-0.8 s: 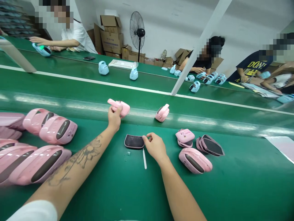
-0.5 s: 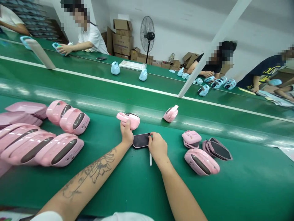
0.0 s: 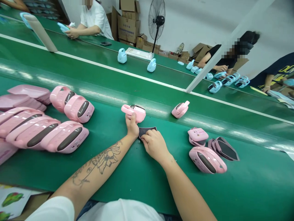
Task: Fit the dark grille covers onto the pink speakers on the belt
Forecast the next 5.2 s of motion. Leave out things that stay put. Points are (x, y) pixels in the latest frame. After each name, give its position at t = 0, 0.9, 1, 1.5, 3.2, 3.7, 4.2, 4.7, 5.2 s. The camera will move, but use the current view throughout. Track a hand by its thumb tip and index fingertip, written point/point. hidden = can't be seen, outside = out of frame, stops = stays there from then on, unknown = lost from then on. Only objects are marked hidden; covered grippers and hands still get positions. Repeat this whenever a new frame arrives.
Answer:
pink speaker with loop handle: (136, 114) (132, 112) (130, 114) (135, 112) (150, 129) (152, 139) (153, 141) stops
dark grille cover with pink shell: (147, 131) (142, 130) (140, 132) (146, 135) hidden (159, 146) (160, 148) stops
left hand: (133, 112)/(132, 108) (121, 107)/(132, 108) (121, 109)/(133, 110) (130, 113)/(136, 109) (157, 145)/(150, 115) (158, 145)/(155, 125) (160, 146)/(157, 127) (160, 147)/(158, 128) (161, 145)/(157, 129)
right hand: (142, 139)/(141, 140) (140, 141)/(134, 141) (133, 146)/(130, 139) (161, 126)/(143, 124) unknown

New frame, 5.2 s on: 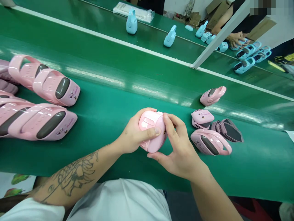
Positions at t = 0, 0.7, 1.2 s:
left hand: (161, 131)/(155, 112) (162, 132)/(155, 111) (164, 139)/(157, 112)
right hand: (150, 151)/(164, 115) (150, 149)/(162, 115) (151, 149)/(165, 123)

